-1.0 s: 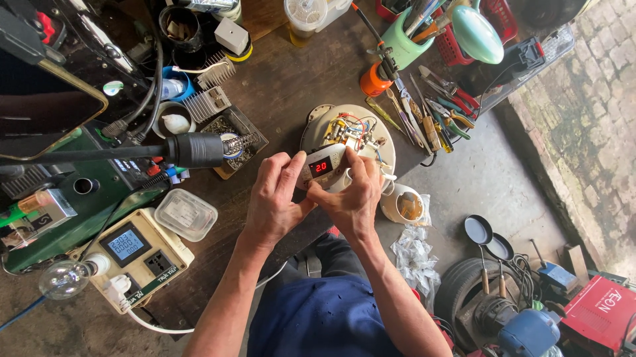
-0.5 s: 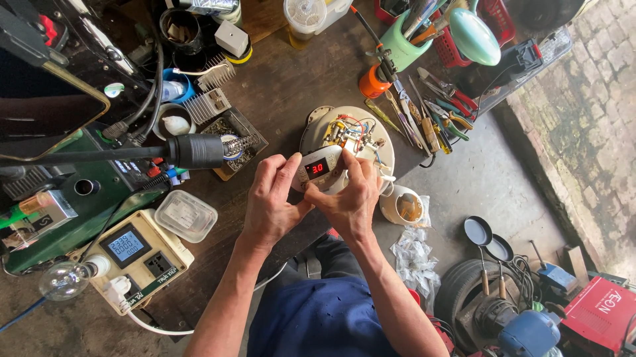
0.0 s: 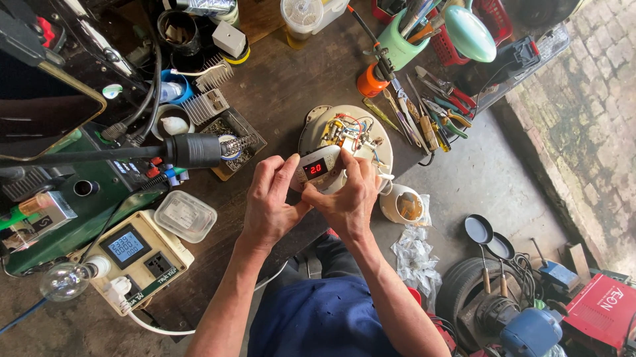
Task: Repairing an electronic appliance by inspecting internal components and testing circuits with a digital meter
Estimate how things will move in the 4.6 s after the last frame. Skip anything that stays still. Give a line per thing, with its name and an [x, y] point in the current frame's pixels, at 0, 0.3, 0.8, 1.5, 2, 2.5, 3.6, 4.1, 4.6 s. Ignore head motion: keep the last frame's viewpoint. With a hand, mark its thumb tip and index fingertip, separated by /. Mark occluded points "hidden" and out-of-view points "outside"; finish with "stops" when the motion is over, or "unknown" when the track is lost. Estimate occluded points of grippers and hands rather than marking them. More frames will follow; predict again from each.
right hand: [310, 188]/[341, 150] [310, 188]/[341, 149] [309, 188]/[341, 149] [334, 180]/[341, 154] stops

